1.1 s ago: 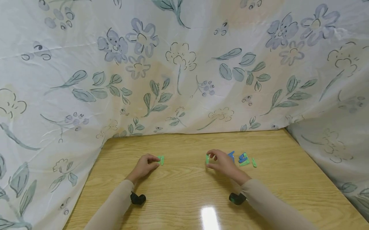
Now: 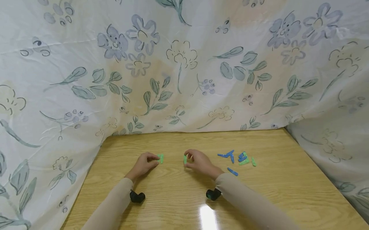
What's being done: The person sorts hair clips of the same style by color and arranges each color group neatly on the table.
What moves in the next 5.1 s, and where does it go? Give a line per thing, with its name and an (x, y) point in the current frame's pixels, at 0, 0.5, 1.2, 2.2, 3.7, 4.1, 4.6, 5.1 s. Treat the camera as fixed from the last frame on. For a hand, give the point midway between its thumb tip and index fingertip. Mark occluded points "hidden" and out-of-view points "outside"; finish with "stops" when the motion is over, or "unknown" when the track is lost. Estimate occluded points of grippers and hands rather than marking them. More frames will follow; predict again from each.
green hair clip: (186, 159) (176, 158) (168, 158) (165, 158) stops
right hand: (185, 161) (176, 160) (167, 161) (164, 159) (172, 159) (176, 160) (184, 160) (194, 162)

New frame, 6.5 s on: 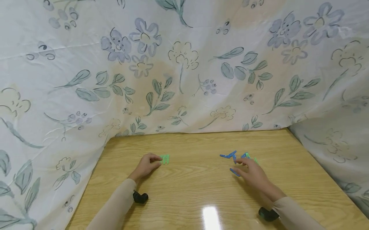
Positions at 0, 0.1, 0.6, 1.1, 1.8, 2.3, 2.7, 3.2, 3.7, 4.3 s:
green hair clip: (246, 163) (246, 163) (246, 163) (246, 161) (247, 163) (238, 161) (226, 161) (215, 158) (200, 158) (184, 158)
right hand: (236, 165) (240, 165) (251, 163) (249, 162) (247, 165) (240, 162) (227, 161) (216, 159) (201, 159) (184, 160)

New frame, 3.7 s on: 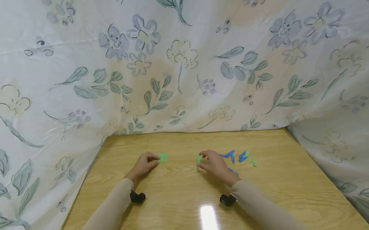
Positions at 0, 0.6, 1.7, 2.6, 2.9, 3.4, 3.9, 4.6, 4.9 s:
green hair clip: (199, 159) (182, 159) (170, 156) stops
right hand: (199, 160) (182, 161) (170, 157) (168, 160) (168, 159) (169, 156) (170, 155) (172, 154) (173, 155)

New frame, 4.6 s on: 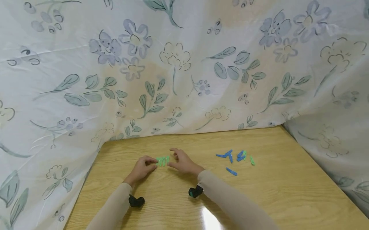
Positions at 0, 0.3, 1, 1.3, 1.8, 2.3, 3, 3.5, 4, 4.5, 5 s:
right hand: (170, 157) (171, 158) (183, 158) (188, 159) (200, 159) (218, 157) (240, 154) (246, 157) (246, 156) (249, 155) (242, 151)

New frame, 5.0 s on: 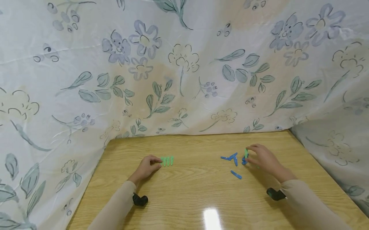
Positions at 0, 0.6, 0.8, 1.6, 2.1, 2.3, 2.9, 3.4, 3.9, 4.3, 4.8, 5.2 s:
green hair clip: (246, 153) (230, 155) (225, 156) (207, 160) (199, 161) (196, 160) (187, 161) (176, 162) stops
right hand: (248, 154) (232, 156) (227, 157) (208, 161) (200, 163) (197, 162) (187, 163) (177, 164) (176, 161) stops

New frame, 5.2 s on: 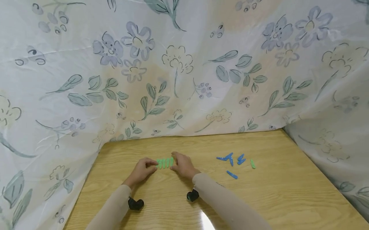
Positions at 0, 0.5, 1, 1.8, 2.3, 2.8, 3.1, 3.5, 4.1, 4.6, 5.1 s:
right hand: (171, 161) (172, 162) (174, 160) (187, 160) (201, 159) (220, 160) (236, 163) (245, 161) (254, 165) stops

